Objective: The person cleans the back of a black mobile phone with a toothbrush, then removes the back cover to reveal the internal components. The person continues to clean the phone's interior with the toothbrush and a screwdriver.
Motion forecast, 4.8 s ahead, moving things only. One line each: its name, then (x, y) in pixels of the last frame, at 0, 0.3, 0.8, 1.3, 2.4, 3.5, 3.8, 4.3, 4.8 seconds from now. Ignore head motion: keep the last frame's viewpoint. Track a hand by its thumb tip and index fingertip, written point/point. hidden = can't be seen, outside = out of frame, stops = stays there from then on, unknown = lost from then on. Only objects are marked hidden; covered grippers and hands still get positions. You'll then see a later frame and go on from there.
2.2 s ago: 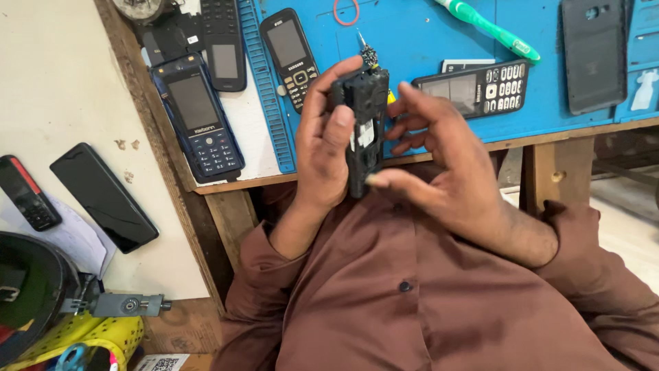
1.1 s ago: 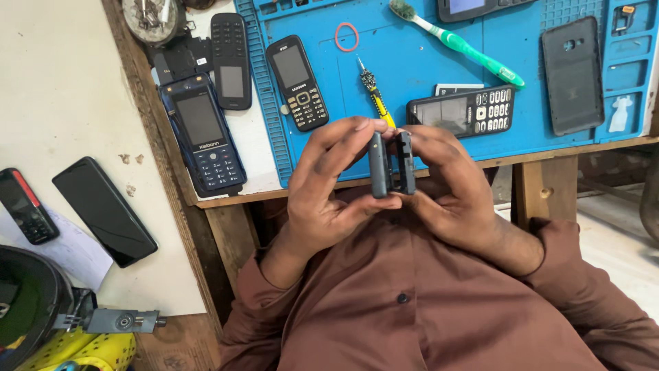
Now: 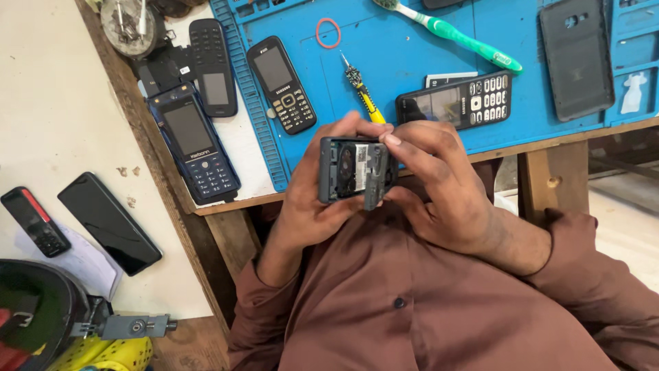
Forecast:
black keypad phone with exposed circuit board: (345, 169) (344, 170) (343, 160) (341, 158) (336, 148) (337, 149) (337, 150) (337, 149) (338, 141)
black plastic inner phone frame: (376, 175) (382, 174) (376, 166) (343, 156) (468, 68) (442, 84) (437, 88) stops
left hand: (378, 199)/(351, 120) (382, 191)/(355, 139) (372, 186)/(349, 118) (355, 189)/(330, 118) (343, 180)/(317, 98) (340, 184)/(330, 95) (343, 184)/(332, 95) (344, 181)/(333, 94) (334, 164)/(330, 91)
right hand: (386, 188)/(391, 137) (395, 179)/(390, 135) (392, 177)/(394, 125) (378, 200)/(404, 122) (471, 138)/(442, 91) (476, 132)/(431, 109) (472, 134)/(426, 113) stops

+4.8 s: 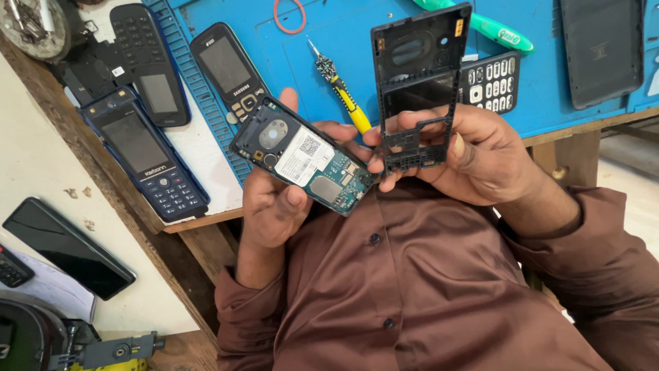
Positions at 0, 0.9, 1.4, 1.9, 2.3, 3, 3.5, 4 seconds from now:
black keypad phone with exposed circuit board: (304, 156) (299, 159) (297, 167) (306, 170) (305, 170) (297, 158) (308, 162) (297, 167)
black plastic inner phone frame: (418, 90) (455, 86) (473, 68) (490, 115) (513, 103) (649, 32) (577, 52) (574, 22)
left hand: (298, 188)/(290, 91) (274, 194)/(321, 138) (274, 198)/(316, 140) (285, 196)/(326, 132) (278, 195)/(319, 128) (273, 184)/(305, 119) (278, 186)/(315, 123) (270, 195)/(311, 135)
right hand: (457, 140)/(406, 120) (503, 130)/(452, 86) (562, 98)/(497, 69) (497, 121)/(489, 98) (507, 100)/(529, 26) (625, 49)/outside (572, 47)/outside (597, 58)/(610, 16)

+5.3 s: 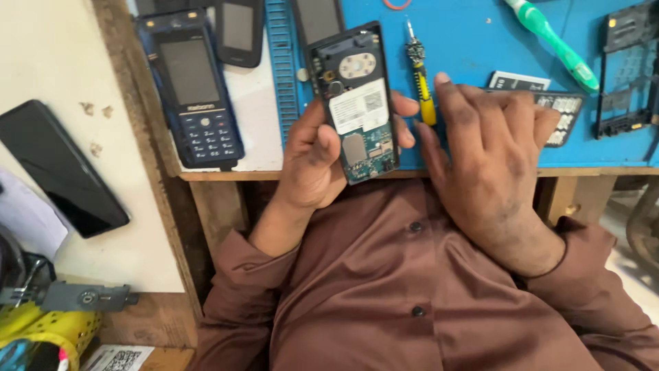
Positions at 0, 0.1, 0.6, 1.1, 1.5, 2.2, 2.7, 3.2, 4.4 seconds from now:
black keypad phone with exposed circuit board: (356, 105) (360, 105) (338, 95) (338, 96) (341, 103) (359, 112) (361, 114) (363, 120) (337, 131)
yellow and black screwdriver: (421, 85) (421, 85) (465, 106) (463, 179) (456, 186) (455, 184) (458, 178) (472, 168) (450, 177)
left hand: (321, 138)/(377, 99) (321, 133)/(381, 98) (307, 132)/(360, 87) (325, 149)/(355, 84) (343, 163)/(361, 78) (366, 176)/(373, 77) (375, 180)/(378, 80) (380, 186)/(379, 87) (347, 168)/(345, 88)
right hand: (424, 130)/(443, 83) (428, 123)/(444, 79) (493, 118)/(515, 87) (504, 181)/(509, 187) (483, 195)/(493, 201) (498, 194)/(491, 199) (505, 192)/(490, 193) (508, 175)/(505, 185) (485, 206)/(498, 181)

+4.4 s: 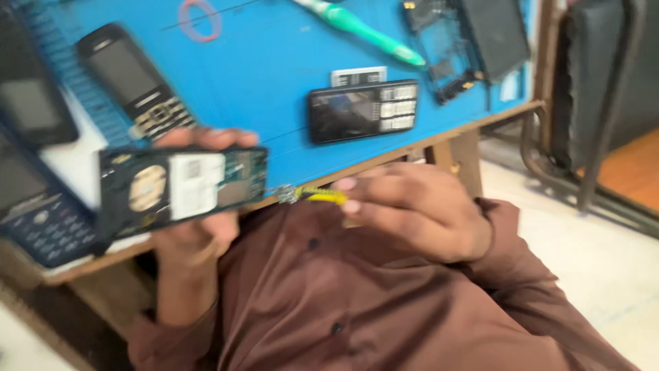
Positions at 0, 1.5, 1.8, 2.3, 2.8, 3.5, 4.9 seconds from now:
black keypad phone with exposed circuit board: (185, 190) (188, 167) (187, 167) (187, 168) (182, 169) (186, 175) (254, 151)
yellow and black screwdriver: (323, 196) (332, 187) (335, 188) (337, 183) (329, 190) (331, 198) (350, 155)
left hand: (207, 228)/(184, 138) (217, 219)/(184, 129) (215, 222)/(185, 128) (219, 220)/(185, 130) (217, 223)/(180, 130) (204, 243)/(201, 123) (257, 175)/(218, 137)
right hand: (358, 219)/(351, 198) (345, 190)/(341, 177) (349, 185)/(344, 180) (354, 177)/(344, 176) (341, 195)/(344, 179) (341, 206)/(353, 190) (357, 153)/(361, 142)

